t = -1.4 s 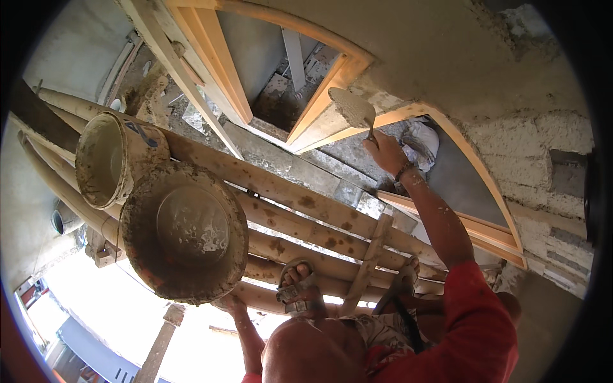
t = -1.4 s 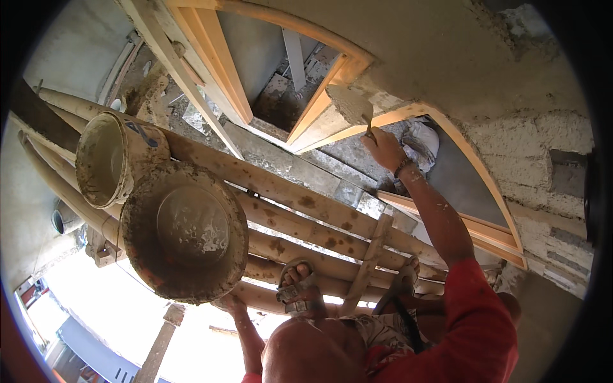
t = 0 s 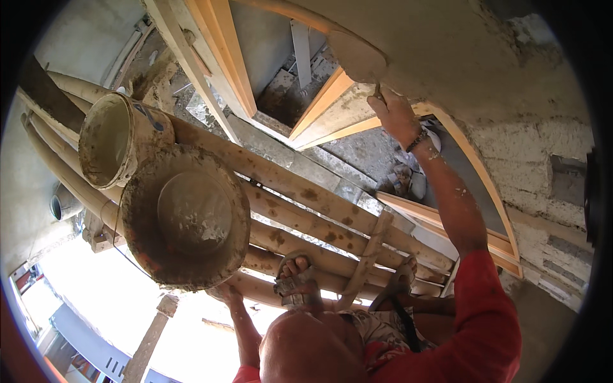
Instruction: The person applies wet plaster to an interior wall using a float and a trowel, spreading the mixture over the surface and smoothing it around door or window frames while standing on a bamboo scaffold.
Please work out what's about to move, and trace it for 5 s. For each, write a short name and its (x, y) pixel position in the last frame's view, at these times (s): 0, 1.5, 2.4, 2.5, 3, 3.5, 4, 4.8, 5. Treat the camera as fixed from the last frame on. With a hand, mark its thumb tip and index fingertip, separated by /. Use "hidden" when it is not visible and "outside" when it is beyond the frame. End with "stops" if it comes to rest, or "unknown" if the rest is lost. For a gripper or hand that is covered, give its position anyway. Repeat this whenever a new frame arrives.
pointed steel trowel with wooden handle: (364, 65) (339, 60) (357, 76) (349, 69) (346, 63) (361, 74) (365, 77) (335, 59) (315, 42)
left hand: (206, 278)/(206, 271) (214, 275)/(207, 272) (215, 274)/(208, 271) (215, 272)/(210, 270) (214, 276)/(205, 274) (216, 277)/(204, 276) stops
right hand: (368, 101)/(378, 103) (325, 93)/(336, 95) (335, 106)/(341, 110) (329, 102)/(335, 106) (328, 98)/(335, 102) (338, 101)/(345, 105) (338, 104)/(346, 107) (313, 89)/(323, 92) (301, 79)/(312, 83)

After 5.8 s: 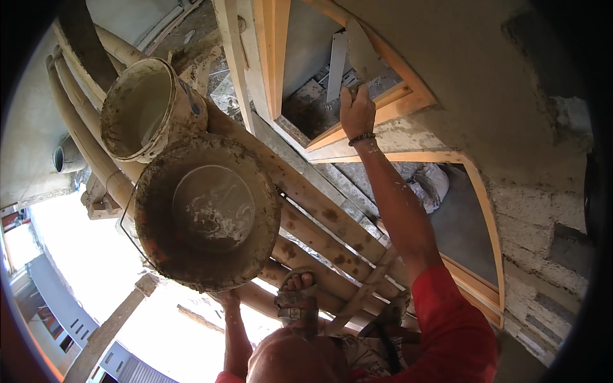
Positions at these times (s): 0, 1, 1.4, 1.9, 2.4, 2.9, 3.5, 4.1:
pointed steel trowel with wooden handle: (362, 59) (369, 74) (368, 69) (373, 70) (373, 65) (357, 59) (329, 33) (353, 53)
left hand: (222, 273)/(205, 269) (222, 277)/(203, 273) (220, 275)/(202, 271) (222, 278)/(201, 273) (227, 279)/(207, 273) (226, 283)/(210, 276) (230, 282)/(212, 275) (233, 283)/(216, 279)
right hand: (348, 92)/(358, 96) (351, 103)/(360, 108) (347, 98)/(356, 103) (348, 96)/(357, 102) (345, 91)/(355, 96) (336, 87)/(348, 91) (314, 63)/(328, 66) (327, 78)/(342, 78)

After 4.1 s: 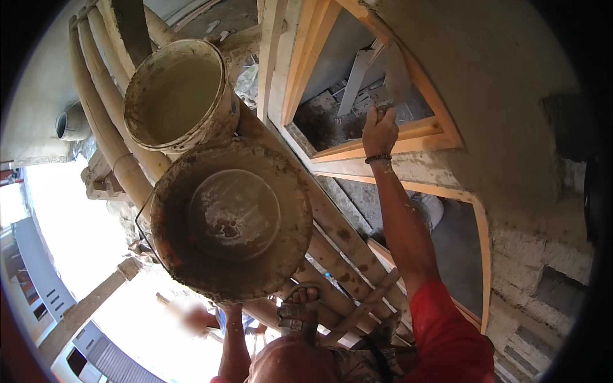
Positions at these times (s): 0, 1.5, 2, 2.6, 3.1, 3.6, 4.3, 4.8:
pointed steel trowel with wooden handle: (397, 82) (386, 63) (375, 48) (395, 79) (397, 83) (385, 67) (384, 71) (387, 85)
right hand: (368, 102)/(381, 104) (361, 90)/(373, 94) (352, 77)/(364, 83) (373, 106)/(377, 112) (374, 104)/(380, 111) (360, 91)/(370, 97) (368, 101)/(370, 109) (375, 113)/(374, 119)

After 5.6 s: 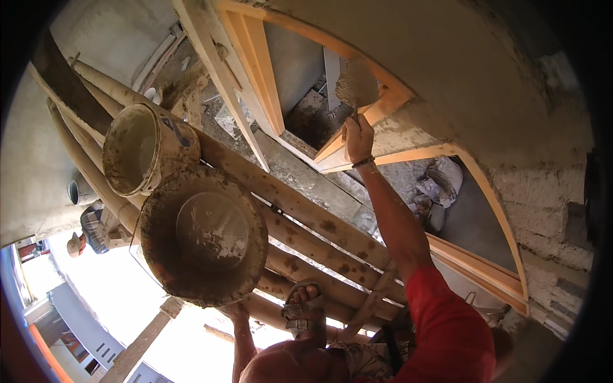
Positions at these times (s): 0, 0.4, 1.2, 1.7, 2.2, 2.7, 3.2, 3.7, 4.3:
pointed steel trowel with wooden handle: (356, 89) (377, 106) (382, 144) (404, 128) (406, 129) (411, 132) (427, 148) (423, 127) (397, 132)
left hand: (228, 289)/(221, 285) (220, 288)/(218, 283) (215, 290)/(214, 283) (222, 286)/(215, 283) (224, 289)/(215, 283) (225, 288)/(213, 283) (220, 289)/(217, 282) (220, 289)/(218, 284) (229, 294)/(215, 287)
right hand: (348, 118)/(347, 127) (363, 135)/(361, 142) (375, 176)/(375, 184) (401, 165)/(404, 172) (403, 167)/(406, 177) (409, 168)/(411, 179) (413, 192)/(422, 188) (418, 173)/(429, 168) (393, 172)/(403, 167)

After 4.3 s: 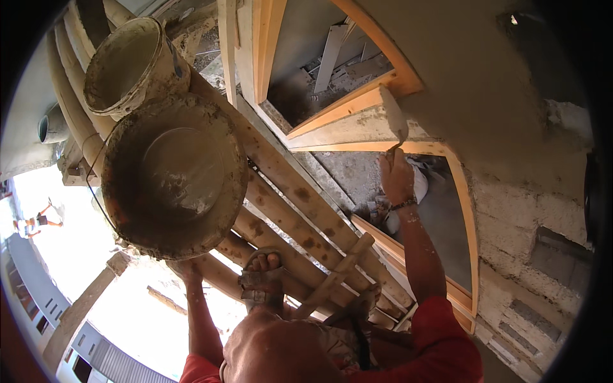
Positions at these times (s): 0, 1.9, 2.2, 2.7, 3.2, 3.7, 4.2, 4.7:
pointed steel trowel with wooden handle: (396, 121) (373, 150) (378, 169) (420, 173) (433, 184) (425, 174) (428, 172) (408, 177)
left hand: (185, 250)/(171, 241) (183, 238)/(182, 231) (179, 244)/(169, 238) (176, 242)/(170, 232) (168, 241)/(167, 231) (173, 240)/(172, 232) (169, 242)/(168, 234) (172, 243)/(168, 235)
right hand: (382, 156)/(392, 156) (374, 169)/(381, 168) (379, 202)/(386, 200) (417, 203)/(425, 199) (407, 210)/(410, 207) (393, 191)/(396, 189) (396, 188)/(399, 189) (380, 197)/(383, 201)

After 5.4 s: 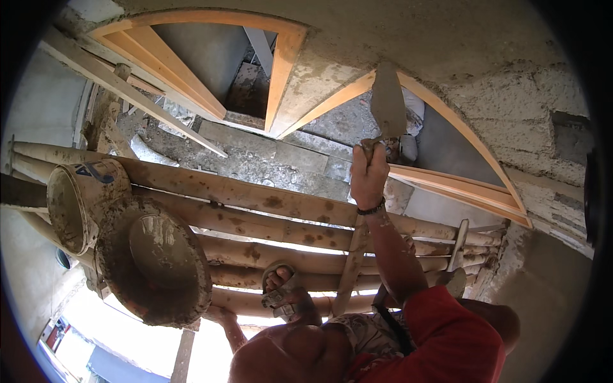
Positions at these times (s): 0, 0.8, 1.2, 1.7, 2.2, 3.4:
pointed steel trowel with wooden handle: (388, 108) (334, 117) (344, 101) (344, 102) (358, 137) (374, 126)
left hand: (199, 302)/(196, 295) (202, 295)/(200, 289) (206, 296)/(203, 291) (211, 296)/(208, 291) (223, 297)/(217, 292) (359, 365)/(355, 352)
right hand: (358, 148)/(363, 150) (336, 163)/(327, 165) (338, 141)/(325, 150) (343, 136)/(329, 146) (338, 180)/(334, 175) (344, 166)/(358, 161)

